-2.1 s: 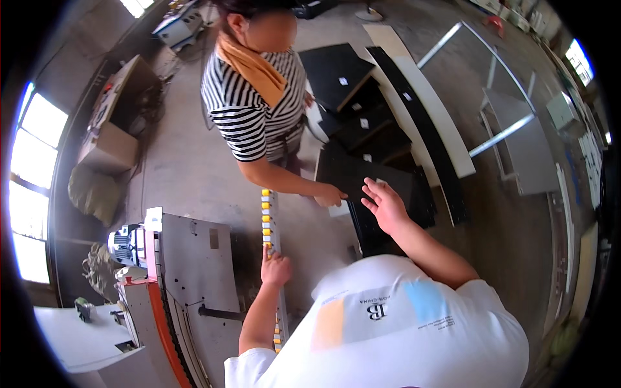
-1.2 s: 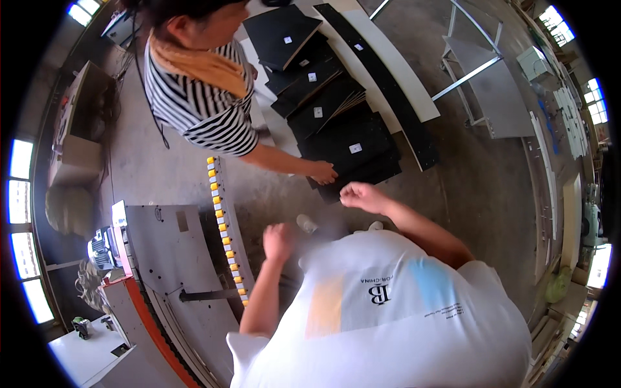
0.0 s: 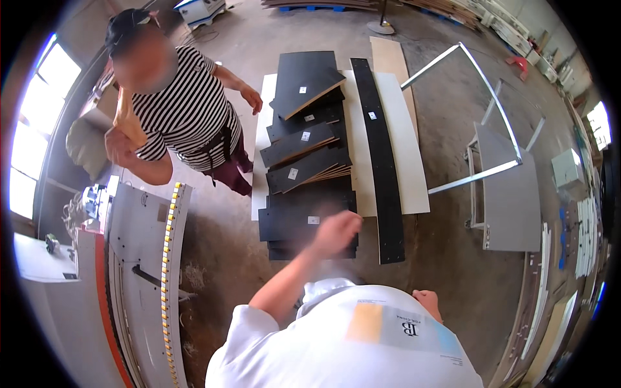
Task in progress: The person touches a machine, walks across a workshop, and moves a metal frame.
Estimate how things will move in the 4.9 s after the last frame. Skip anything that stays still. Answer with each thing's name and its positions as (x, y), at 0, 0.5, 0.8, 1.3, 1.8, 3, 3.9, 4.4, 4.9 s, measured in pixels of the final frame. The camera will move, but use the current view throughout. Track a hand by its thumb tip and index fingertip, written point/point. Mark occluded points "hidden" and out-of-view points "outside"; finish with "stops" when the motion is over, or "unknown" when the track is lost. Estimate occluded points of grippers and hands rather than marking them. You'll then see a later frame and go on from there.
panel cart with silver metal frame handle: (497, 97) (497, 97) (497, 97) (502, 100) (494, 96) (500, 103) (503, 108) (503, 109) (510, 112)
left hand: (356, 223)/(357, 220) (363, 250)/(359, 246) (387, 265)/(380, 263) (397, 284)/(388, 284) (407, 276)/(399, 275) (397, 299)/(392, 299) (393, 296)/(388, 296) (389, 296)/(384, 296) (384, 296)/(378, 294)
right hand: (416, 292)/(415, 297) (479, 197)/(477, 204) (504, 134)/(509, 133) (476, 156)/(479, 152) (490, 139)/(498, 135) (500, 159)/(502, 160) (500, 158)/(503, 161) (498, 157)/(502, 158) (497, 165)/(506, 151)

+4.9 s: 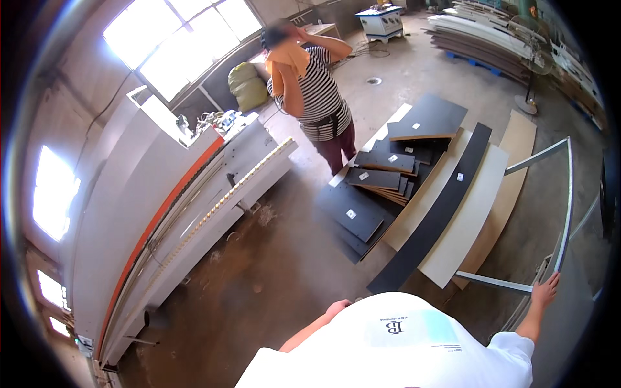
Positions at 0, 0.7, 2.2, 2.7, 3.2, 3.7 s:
left hand: (353, 307)/(352, 304) (349, 238)/(341, 221) (350, 248)/(333, 219) (351, 250)/(336, 223) (358, 257)/(349, 230) (335, 243)/(310, 209)
right hand: (542, 280)/(559, 269) (543, 286)/(556, 285) unknown

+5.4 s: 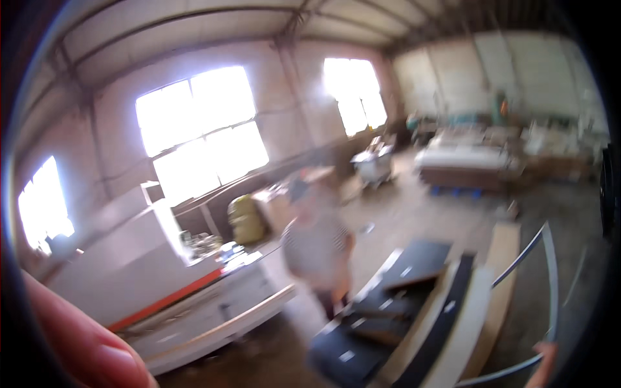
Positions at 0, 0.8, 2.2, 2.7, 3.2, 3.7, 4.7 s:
left hand: (166, 357)/(146, 327) outside/(194, 369) outside outside outside (354, 370)/(351, 356) outside

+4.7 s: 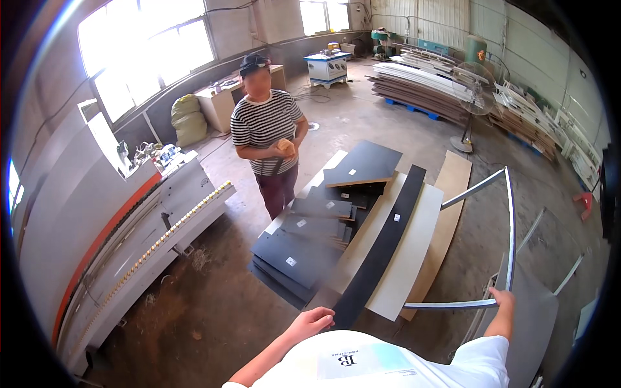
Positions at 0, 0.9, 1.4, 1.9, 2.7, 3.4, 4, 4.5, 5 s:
panel cart with silver metal frame handle: (512, 231) (514, 232) (512, 235) (509, 259) (493, 319) (467, 357) outside outside outside
left hand: (331, 316)/(335, 315) (345, 333)/(345, 334) (358, 337)/(357, 332) (318, 341)/(320, 336) (319, 377)/(322, 373) outside outside (210, 383)/(217, 382) outside
right hand: (491, 288)/(500, 297) (500, 289)/(505, 290) (500, 296)/(504, 298) (485, 320)/(489, 323) (443, 370)/(449, 373) outside outside outside outside

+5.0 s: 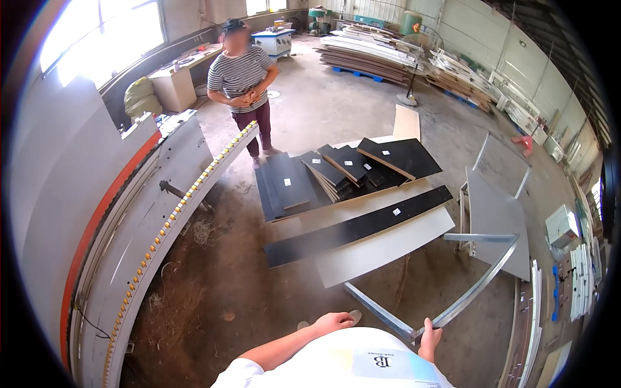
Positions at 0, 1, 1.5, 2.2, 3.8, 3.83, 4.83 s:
right hand: (428, 319)/(431, 323) (416, 304)/(416, 303) (408, 307)/(410, 310) stops

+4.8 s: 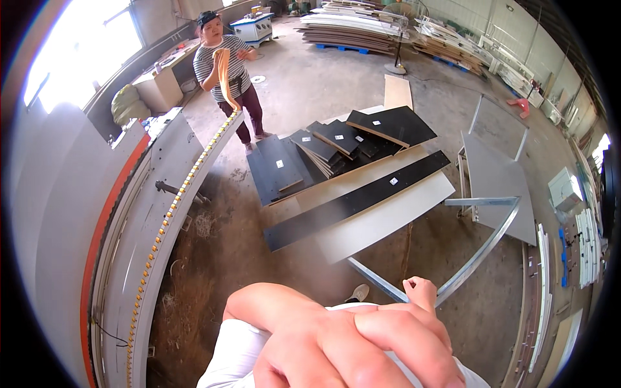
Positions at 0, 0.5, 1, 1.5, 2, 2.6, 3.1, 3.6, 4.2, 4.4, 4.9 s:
left hand: outside outside (337, 367)/(366, 371) outside outside outside (363, 330)/(386, 336) (326, 302)/(329, 300) (337, 313)/(337, 313) (341, 310)/(339, 311) (359, 331)/(359, 324)

